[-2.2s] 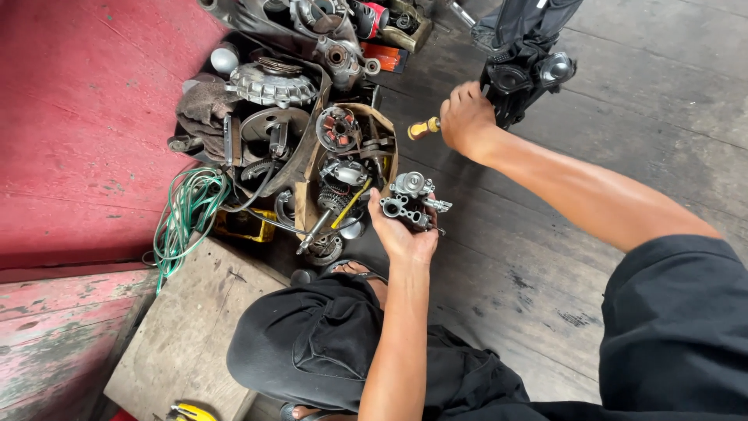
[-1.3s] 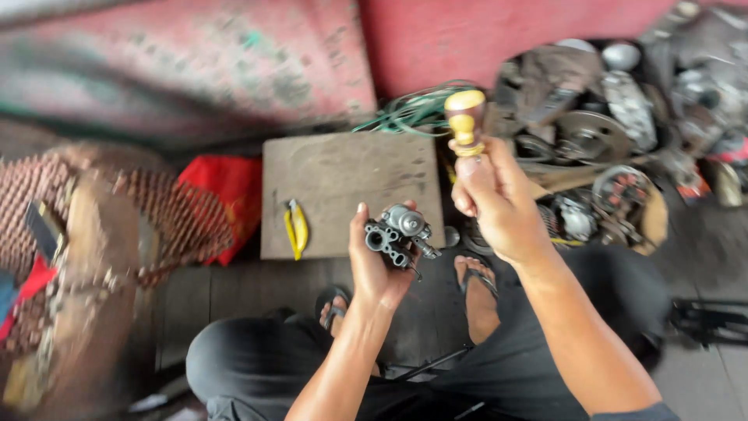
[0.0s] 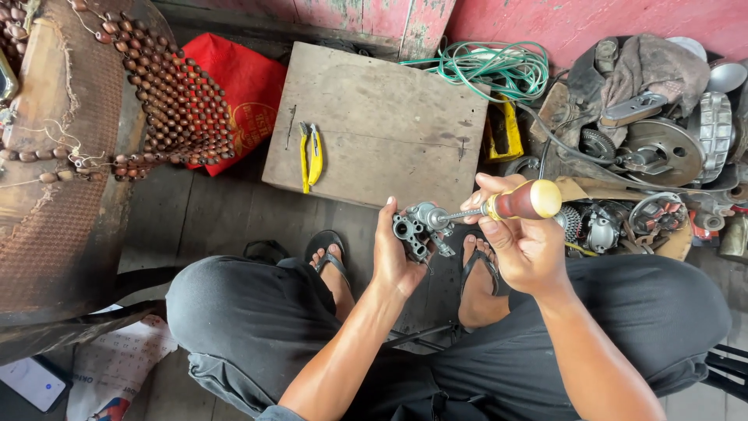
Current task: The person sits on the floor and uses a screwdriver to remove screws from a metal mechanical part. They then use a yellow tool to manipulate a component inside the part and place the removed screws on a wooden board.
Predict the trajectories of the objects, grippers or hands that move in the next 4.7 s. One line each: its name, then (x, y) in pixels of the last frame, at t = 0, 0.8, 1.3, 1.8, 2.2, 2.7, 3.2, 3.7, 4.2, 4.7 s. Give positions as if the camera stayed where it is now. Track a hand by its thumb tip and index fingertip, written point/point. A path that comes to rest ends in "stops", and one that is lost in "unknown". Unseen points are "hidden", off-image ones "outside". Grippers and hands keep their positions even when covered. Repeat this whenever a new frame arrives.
yellow and maroon screwdriver: (497, 207) (489, 215) (495, 217) (486, 221) (480, 220) stops
right hand: (486, 217)/(480, 182) (477, 227)/(474, 188) (453, 219)/(472, 204) (452, 220)/(463, 196) (446, 219)/(465, 215) (450, 218)/(458, 216) (454, 216)/(459, 217) (456, 221)/(462, 214) (450, 221)/(459, 212) (458, 221)/(467, 215)

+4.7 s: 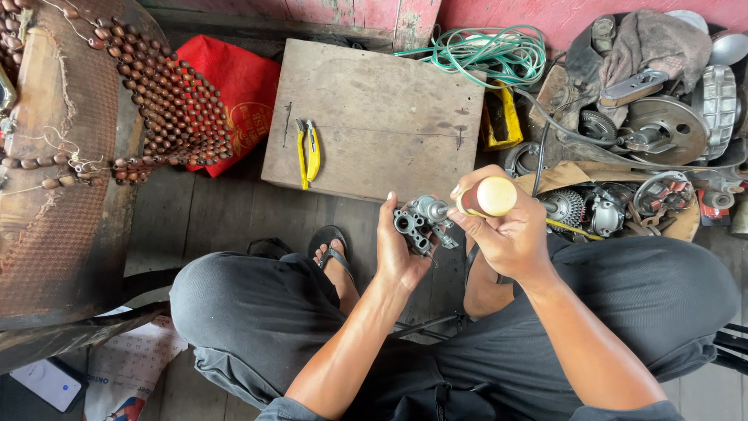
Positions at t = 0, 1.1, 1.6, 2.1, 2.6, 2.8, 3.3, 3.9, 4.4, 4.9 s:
right hand: (451, 206)/(459, 199) (444, 212)/(454, 198) (451, 205)/(458, 205) (441, 217)/(456, 201) (455, 205)/(453, 197) (455, 211)/(454, 201) (449, 205)/(451, 204) stops

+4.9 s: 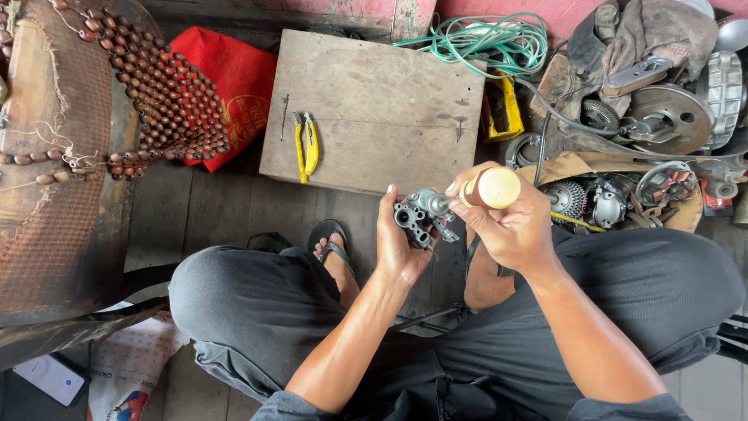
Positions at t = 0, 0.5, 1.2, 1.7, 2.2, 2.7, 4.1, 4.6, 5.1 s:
yellow and maroon screwdriver: (476, 193) (475, 188) (502, 177) (458, 193) (454, 195) (452, 196) (472, 180) (498, 162) (444, 223)
small metal screw plug: (437, 203) (436, 203) (436, 202) hidden hidden hidden hidden (458, 177) hidden
right hand: (448, 197)/(451, 191) (446, 204)/(451, 188) (480, 189)/(464, 188) (441, 203)/(452, 207) (442, 203)/(446, 202) (440, 204)/(446, 202) (445, 196)/(451, 172) (457, 186)/(462, 165) (423, 215)/(432, 193)

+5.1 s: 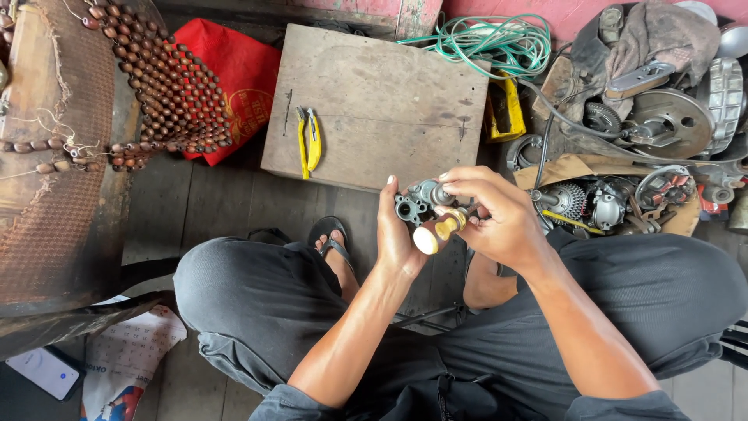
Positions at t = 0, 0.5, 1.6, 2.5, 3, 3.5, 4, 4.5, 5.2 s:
gray metal carburetor body: (423, 206) (424, 206) (404, 194) (389, 192) (389, 196) (402, 197) (416, 208) (423, 209) (427, 212)
yellow and maroon screwdriver: (452, 220) (457, 221) (513, 126) (468, 139) (462, 141) (514, 71) (559, 145) (535, 190) (520, 205)
small dark ring washer: hidden (451, 194) hidden (442, 142) stops
left hand: (398, 174)/(426, 182) (396, 175)/(423, 185) (369, 165)/(399, 167) (353, 167)/(382, 169) (354, 170)/(384, 172) (365, 169)/(404, 166) (383, 175)/(420, 180) (389, 175)/(421, 184) (395, 177)/(441, 186)
right hand: (430, 212)/(441, 190) (433, 203)/(445, 187) (479, 129)/(482, 135) (464, 148)/(468, 155) (458, 150)/(466, 151) (504, 79)/(507, 76) (563, 162)/(545, 131) (542, 202)/(533, 156) (529, 220)/(523, 162)

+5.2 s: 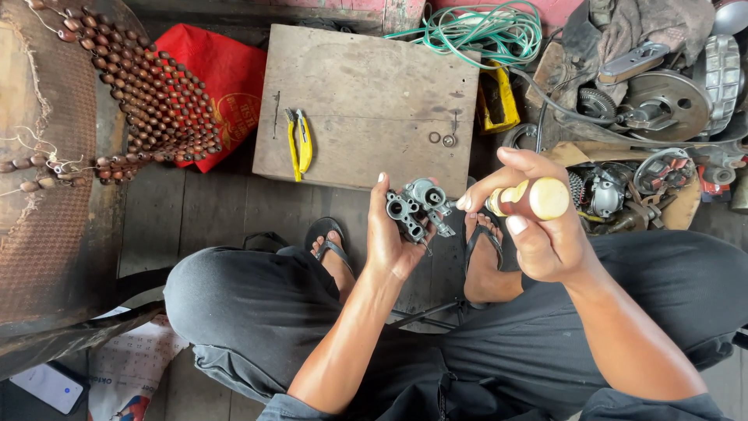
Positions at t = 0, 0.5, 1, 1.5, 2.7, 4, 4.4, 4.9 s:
gray metal carburetor body: (418, 209) (423, 214) (434, 219) (434, 221) (451, 231) (456, 238) stops
yellow and maroon screwdriver: (507, 201) (510, 208) (524, 222) (528, 223) (556, 202) (514, 216) (523, 233) (504, 217)
left hand: (384, 175)/(432, 183) (390, 180)/(435, 186) (402, 185)/(426, 195) (403, 187)/(426, 194) (421, 189)/(462, 209) (436, 197)/(453, 219) (446, 207)/(464, 222) (438, 198)/(461, 217)
right hand: (517, 216)/(508, 156) (547, 252)/(508, 198) (554, 222)/(506, 221) (561, 211)/(515, 222) (604, 195)/(548, 191) (534, 206)/(490, 206) (537, 222)/(506, 238) (506, 232)/(514, 197)

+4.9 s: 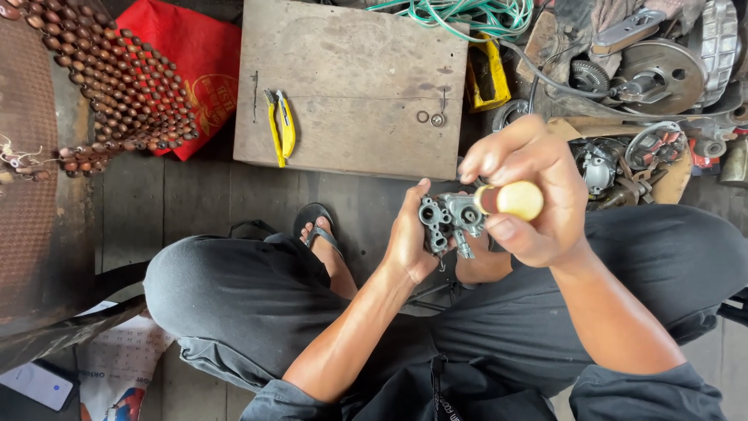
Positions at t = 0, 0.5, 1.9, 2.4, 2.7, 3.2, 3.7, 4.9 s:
gray metal carburetor body: (449, 222) (435, 215) (431, 214) stops
yellow and maroon screwdriver: (494, 201) (469, 182) (462, 179) (452, 173) (456, 173) (462, 168) (458, 173) (464, 179)
left hand: (427, 180)/(451, 199) (413, 175)/(445, 188) (407, 170)/(433, 188) stops
right hand: (496, 217)/(504, 179) (448, 203)/(462, 149) (435, 187)/(442, 182) (435, 190)/(440, 169) (429, 194)/(436, 176) (433, 180)/(434, 175) (432, 181)/(440, 178) (423, 193)/(440, 174)

